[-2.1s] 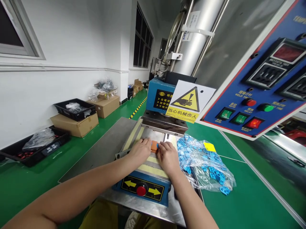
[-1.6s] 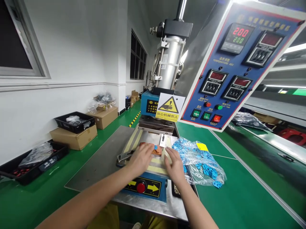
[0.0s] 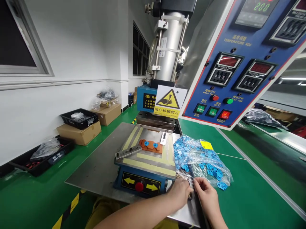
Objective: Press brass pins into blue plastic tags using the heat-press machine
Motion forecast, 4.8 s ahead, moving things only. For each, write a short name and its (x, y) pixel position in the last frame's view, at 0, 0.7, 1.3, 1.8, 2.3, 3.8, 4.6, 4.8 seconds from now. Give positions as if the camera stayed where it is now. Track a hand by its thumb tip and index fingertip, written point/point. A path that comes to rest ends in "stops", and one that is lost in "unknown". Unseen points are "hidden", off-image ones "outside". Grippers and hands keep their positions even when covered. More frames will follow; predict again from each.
small brass pin: (193, 179) (164, 153) (153, 142) hidden hidden hidden hidden hidden
small brass pin: hidden (153, 181) (141, 182) (140, 180) (140, 181) (134, 173) (133, 172) (137, 175)
left hand: (190, 189)/(190, 193) (153, 179)/(154, 179) (139, 180)/(141, 185) (139, 178)/(141, 184) (139, 179)/(140, 186) (132, 171)/(136, 174) (133, 170)/(135, 173) (136, 173)/(138, 178)
right hand: (193, 180)/(193, 182) (164, 154)/(164, 155) (156, 143)/(153, 145) stops

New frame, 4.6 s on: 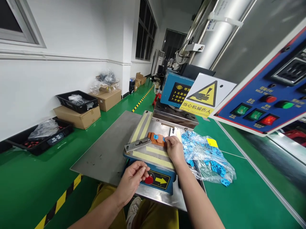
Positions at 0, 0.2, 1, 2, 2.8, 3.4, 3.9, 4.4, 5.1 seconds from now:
small brass pin: hidden hidden hidden hidden hidden hidden (201, 174) (176, 143) (167, 136)
small brass pin: hidden hidden hidden hidden hidden hidden (188, 176) (171, 168) (150, 158)
left hand: (146, 167)/(147, 169) (150, 171)/(150, 174) (156, 135)/(157, 137) (157, 135)/(160, 135) (187, 178)/(191, 182) (197, 190)/(200, 194) (192, 179)/(188, 177) unknown
right hand: (167, 139)/(163, 140) (168, 140)/(163, 140) (170, 142)/(165, 140) (185, 151)/(179, 148) (193, 183)/(191, 186) (210, 179)/(205, 178) (205, 175)/(203, 174) (177, 143)/(175, 143) (169, 137)/(167, 139)

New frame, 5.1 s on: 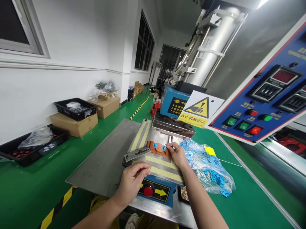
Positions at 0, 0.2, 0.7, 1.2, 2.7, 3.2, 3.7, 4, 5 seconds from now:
left hand: (147, 170)/(150, 168) (145, 167)/(148, 165) (149, 151)/(153, 152) (153, 145)/(156, 147) unknown

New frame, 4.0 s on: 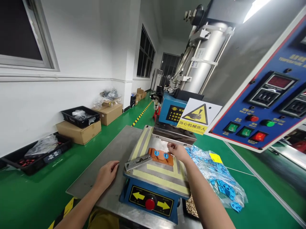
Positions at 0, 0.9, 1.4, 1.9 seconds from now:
left hand: (117, 164)/(119, 163) (117, 164)/(119, 163) (117, 164)/(119, 164) (115, 170)/(116, 167)
right hand: (169, 147)/(167, 150) (167, 153)/(166, 155) (167, 152)/(164, 154) (194, 192)/(195, 184)

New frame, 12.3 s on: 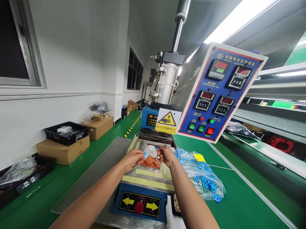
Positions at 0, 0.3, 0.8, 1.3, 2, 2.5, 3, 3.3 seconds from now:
blue plastic tag: (145, 155) (149, 157) (209, 201) hidden hidden hidden hidden hidden
blue plastic tag: (157, 149) (156, 149) (224, 202) hidden hidden hidden hidden hidden
blue plastic tag: hidden hidden hidden hidden hidden (194, 215) (143, 183) (138, 169)
left hand: (149, 155)/(146, 157) (151, 156)/(148, 158) (208, 202)/(208, 206) outside (208, 188)/(213, 190) (193, 217)/(192, 219) (143, 182)/(142, 186) (139, 170)/(138, 173)
right hand: (158, 148)/(158, 149) (158, 149)/(157, 151) (226, 204)/(230, 217) outside (217, 199)/(213, 197) (216, 197)/(212, 194) (156, 160)/(152, 159) (154, 161)/(150, 161)

